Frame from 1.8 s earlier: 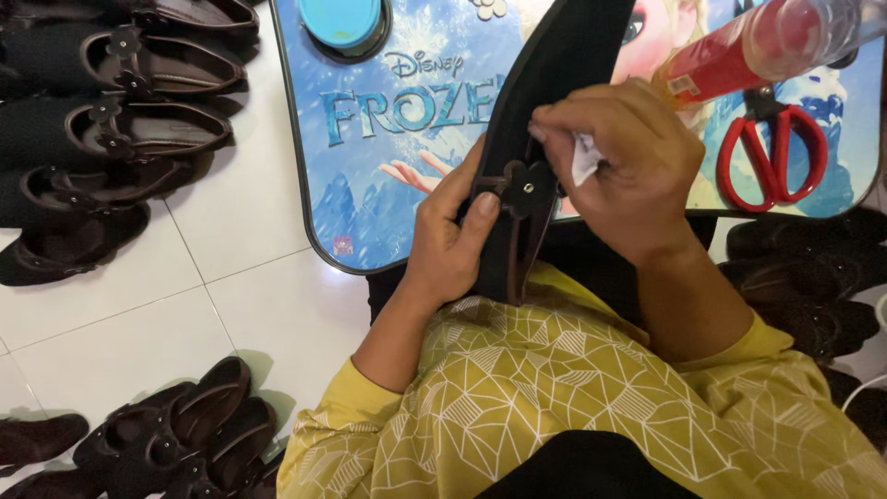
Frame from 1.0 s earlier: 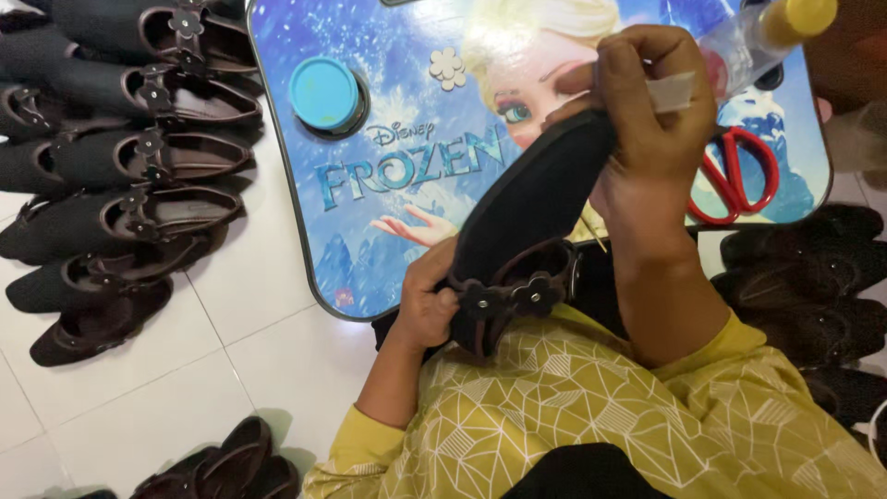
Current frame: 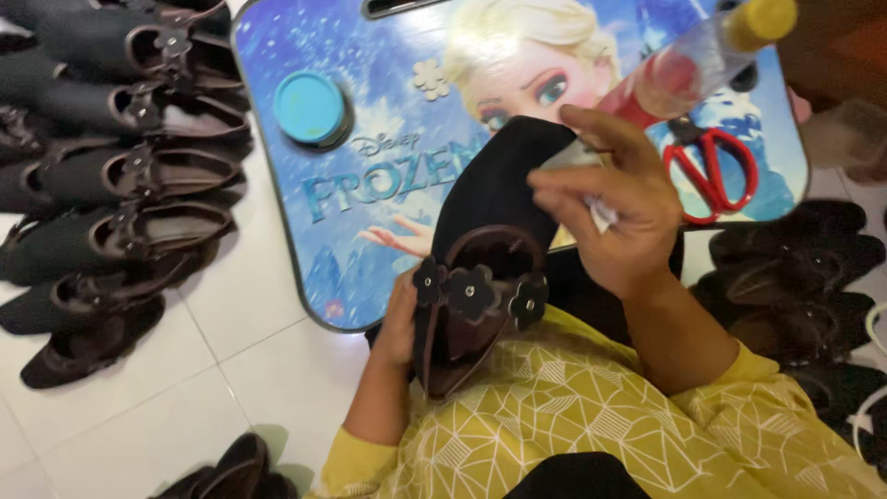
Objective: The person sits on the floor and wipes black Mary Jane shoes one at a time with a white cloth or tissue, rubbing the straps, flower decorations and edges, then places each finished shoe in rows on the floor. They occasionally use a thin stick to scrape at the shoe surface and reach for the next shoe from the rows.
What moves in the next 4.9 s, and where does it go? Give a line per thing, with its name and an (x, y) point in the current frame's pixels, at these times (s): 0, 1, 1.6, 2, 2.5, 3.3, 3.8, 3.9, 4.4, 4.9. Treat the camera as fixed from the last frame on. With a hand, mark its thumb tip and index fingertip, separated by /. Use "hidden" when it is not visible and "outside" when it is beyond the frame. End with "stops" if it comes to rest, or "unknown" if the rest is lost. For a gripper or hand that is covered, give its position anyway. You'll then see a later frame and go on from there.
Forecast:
black Mary Jane shoe with flower strap: (485, 256) (424, 202) (413, 209) (413, 209) (413, 209) (413, 209) (413, 209) (413, 209) (413, 209) (408, 215)
white cloth: (585, 180) hidden (747, 108) (672, 133) (633, 146) (634, 148) (632, 183) (613, 211) (528, 196) (511, 159)
clear bottle with red label and yellow cap: (686, 72) hidden (679, 87) (620, 91) (625, 73) stops
left hand: (410, 282)/(455, 268) (422, 222)/(402, 202) (492, 204)/(433, 135) (487, 203)/(429, 138) (487, 202)/(429, 137) (486, 199)/(428, 137) (571, 221)/(538, 157) (591, 236)/(574, 184) (504, 210)/(483, 175) (486, 212)/(441, 136)

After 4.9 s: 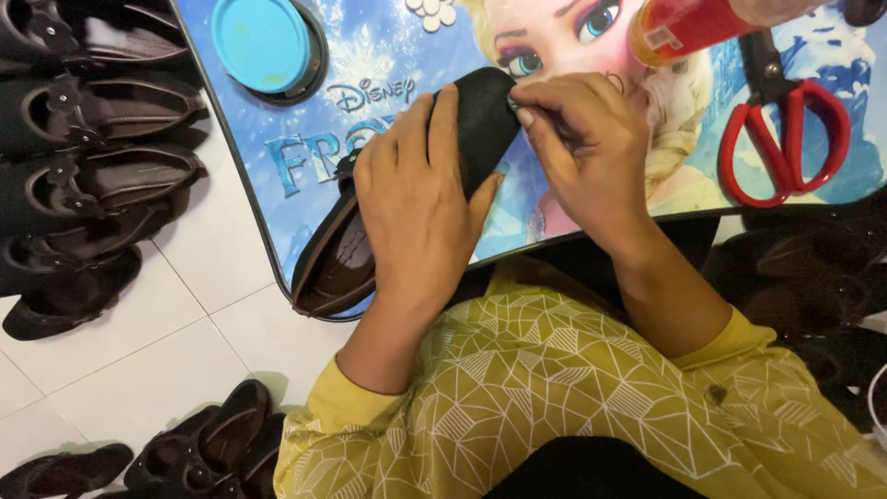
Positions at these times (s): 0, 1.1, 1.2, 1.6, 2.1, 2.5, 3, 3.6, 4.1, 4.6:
white cloth: (534, 118) (517, 178) (527, 142) (538, 125) (521, 147) (527, 159) (516, 174) (536, 129) (672, 117) (672, 117)
thin wooden stick: (603, 202) (603, 202) (603, 202) (603, 202) (603, 202) (603, 202) (603, 202) (603, 202) (585, 180) (568, 127)
right hand: (524, 115)/(522, 99) (504, 126)/(505, 119) (508, 121)/(509, 116) (542, 81)/(546, 75) (530, 103)/(531, 100) (512, 130)/(509, 118) (502, 134)/(501, 124) (546, 96)/(548, 91) (603, 173)/(625, 159) (578, 143)/(578, 133)

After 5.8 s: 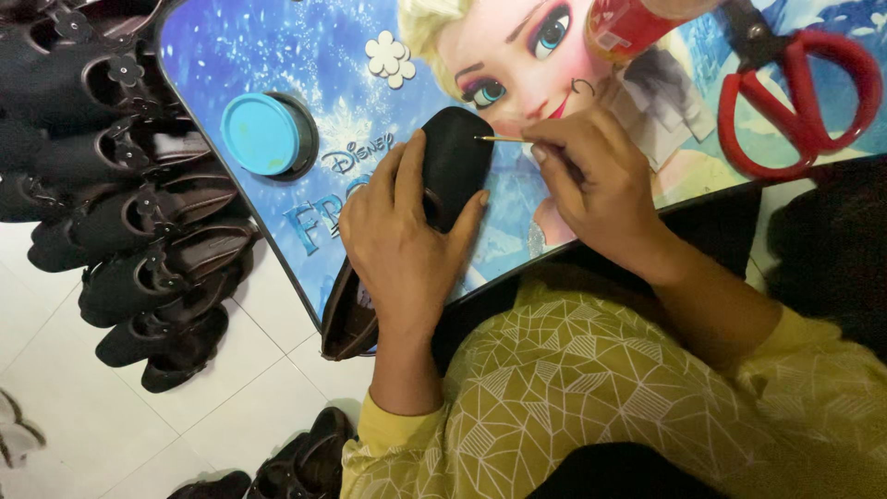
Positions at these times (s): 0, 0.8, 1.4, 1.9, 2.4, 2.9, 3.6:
right hand: (542, 147)/(532, 129) (544, 165)/(523, 139) (543, 169)/(520, 142) (548, 167)/(528, 140) (543, 167)/(526, 144) (536, 164)/(523, 142) (536, 163)/(524, 143)

